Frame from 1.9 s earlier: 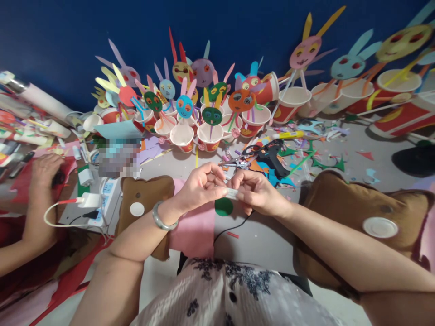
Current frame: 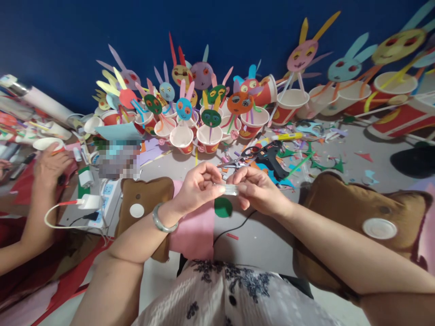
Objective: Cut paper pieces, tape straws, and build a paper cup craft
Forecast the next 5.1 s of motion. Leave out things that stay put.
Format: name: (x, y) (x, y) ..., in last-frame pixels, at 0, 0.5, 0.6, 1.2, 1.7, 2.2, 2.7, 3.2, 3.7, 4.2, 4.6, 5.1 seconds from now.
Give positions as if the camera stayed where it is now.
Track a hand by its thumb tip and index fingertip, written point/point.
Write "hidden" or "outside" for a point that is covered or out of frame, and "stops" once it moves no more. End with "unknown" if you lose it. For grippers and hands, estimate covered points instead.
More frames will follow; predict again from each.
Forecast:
small white tape roll: (230, 189) (225, 174) (226, 175) (226, 178) (228, 183) (228, 181) (227, 182) (227, 183) (226, 183) (226, 185) (226, 187) (227, 190)
left hand: (227, 189)/(217, 178) (225, 187)/(216, 177) (226, 188)/(219, 176) (225, 189)/(219, 181) (225, 190)/(220, 184) (224, 188)/(219, 184) (222, 189)/(219, 187) (223, 186)/(217, 186) (221, 186)/(217, 184) (225, 191)/(215, 185) (216, 194)/(216, 187) (223, 196)/(215, 191)
right hand: (237, 186)/(237, 183) (231, 189)/(233, 182) (231, 188)/(232, 182) (229, 191)/(229, 190) (227, 195)/(232, 199) (227, 192)/(229, 194) (232, 183)/(229, 195) (232, 183)/(228, 195) (235, 180)/(233, 195) (228, 188)/(225, 178) (228, 188)/(226, 182) (228, 191)/(226, 183)

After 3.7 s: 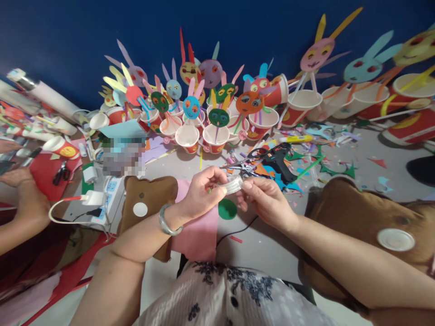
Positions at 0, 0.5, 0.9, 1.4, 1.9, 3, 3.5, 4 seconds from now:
small white tape roll: (233, 185) (233, 187) (233, 190) (233, 193) (234, 192) (243, 188) (241, 178) (241, 175)
left hand: (227, 188)/(223, 185) (231, 194)/(221, 187) (222, 196)/(222, 189) (229, 199)/(221, 193) (228, 200)/(223, 193) (237, 198)/(231, 193) (236, 190)/(229, 184) (231, 181)/(227, 182)
right hand: (242, 182)/(240, 198) (234, 190)/(232, 180) (234, 191)/(232, 184) (235, 193)/(232, 185) (236, 193)/(234, 186) (238, 186)/(232, 172) (244, 177)/(238, 165) (245, 177)/(240, 164)

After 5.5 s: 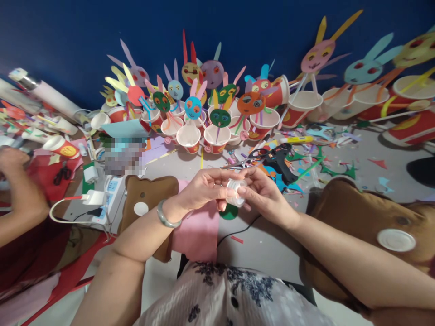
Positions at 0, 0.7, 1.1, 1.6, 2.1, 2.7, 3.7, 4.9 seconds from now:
left hand: (237, 193)/(243, 179) (235, 185)/(236, 171) (237, 190)/(232, 184) (235, 191)/(230, 189) (235, 189)/(228, 191) (234, 188)/(225, 192) (238, 191)/(229, 182) (232, 196)/(226, 187)
right hand: (239, 187)/(238, 178) (234, 197)/(240, 190) (238, 197)/(238, 185) (240, 195)/(238, 185) (242, 193)/(238, 184) (238, 196)/(238, 186) (237, 189)/(231, 179) (238, 188)/(231, 178)

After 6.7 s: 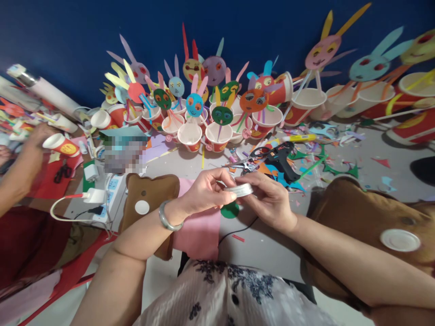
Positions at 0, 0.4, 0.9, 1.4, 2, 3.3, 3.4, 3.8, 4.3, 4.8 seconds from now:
left hand: (241, 196)/(229, 189) (239, 197)/(227, 190) (238, 198)/(231, 190) (240, 195)/(231, 190) (237, 190)/(233, 190) (238, 184)/(234, 186) (237, 184)/(235, 186) (234, 187)/(233, 190) (233, 191)/(232, 192) (240, 198)/(233, 190)

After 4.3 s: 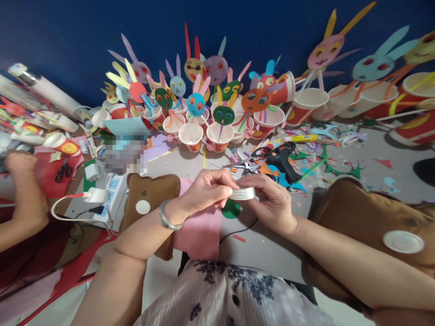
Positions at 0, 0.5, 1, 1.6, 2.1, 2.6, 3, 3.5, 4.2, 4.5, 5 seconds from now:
small white tape roll: (243, 193) (243, 193) (245, 187) (243, 186) (243, 190) (244, 190) (245, 189) (245, 190) (246, 184) (248, 179) (246, 179)
left hand: (234, 191)/(233, 192) (241, 199)/(234, 190) (240, 193)/(240, 185) (237, 176)/(236, 185) (237, 188)/(236, 189) (236, 190)/(236, 189) (234, 190)/(240, 188) (235, 190)/(239, 189) (231, 185)/(238, 176) (229, 178)/(232, 174) (233, 178)/(235, 180)
right hand: (240, 192)/(239, 188) (240, 191)/(238, 187) (243, 189)/(241, 183) (242, 188)/(239, 182) (240, 190)/(239, 184) (243, 191)/(240, 184) (243, 189)/(242, 184) (242, 188)/(241, 184) (244, 185)/(244, 179) (250, 179)/(247, 175) (250, 184)/(244, 180)

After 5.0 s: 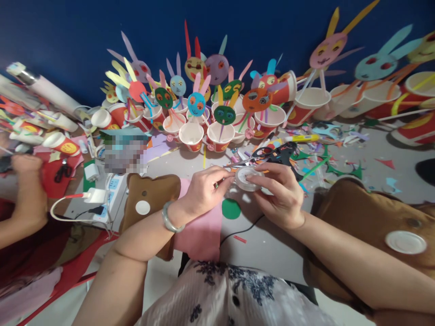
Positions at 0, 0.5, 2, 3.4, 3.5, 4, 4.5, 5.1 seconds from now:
left hand: (234, 178)/(236, 180) (229, 182)/(226, 188) (232, 178)/(227, 182) (231, 176)/(230, 177) (230, 176)/(232, 176) (232, 186)/(244, 180) (241, 190)/(235, 174) (238, 181)/(232, 183)
right hand: (251, 185)/(245, 181) (248, 188)/(243, 186) (245, 185)/(248, 180) (246, 176)/(251, 175) stops

